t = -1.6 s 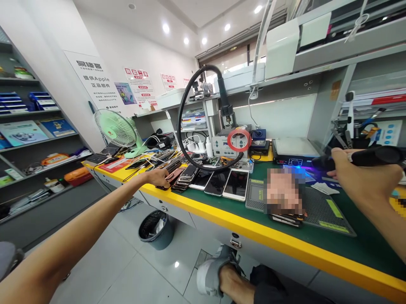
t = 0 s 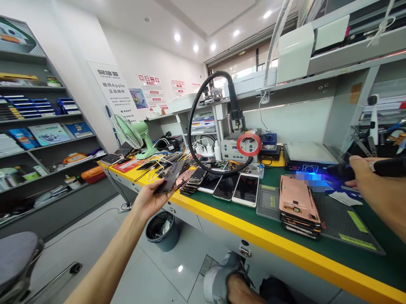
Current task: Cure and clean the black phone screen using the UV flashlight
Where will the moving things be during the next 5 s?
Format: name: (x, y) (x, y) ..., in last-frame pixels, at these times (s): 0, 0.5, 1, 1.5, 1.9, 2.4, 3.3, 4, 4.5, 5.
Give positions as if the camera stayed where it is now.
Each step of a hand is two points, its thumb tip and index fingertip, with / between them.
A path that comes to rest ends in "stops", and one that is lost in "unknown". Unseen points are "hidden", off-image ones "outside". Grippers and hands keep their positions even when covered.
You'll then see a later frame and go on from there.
black phone screen: (170, 177) (217, 187) (249, 182) (274, 166) (281, 166) (277, 164) stops
black UV flashlight: hidden hidden (382, 168) outside (383, 169) (394, 67) (377, 53) (383, 58) (384, 64) (384, 71)
left hand: (165, 180)/(169, 175) (209, 182)/(227, 184) (240, 176)/(263, 181) (265, 157)/(288, 165) (271, 158)/(291, 169) (267, 156)/(286, 162) (266, 158)/(287, 164) (264, 158)/(283, 162) stops

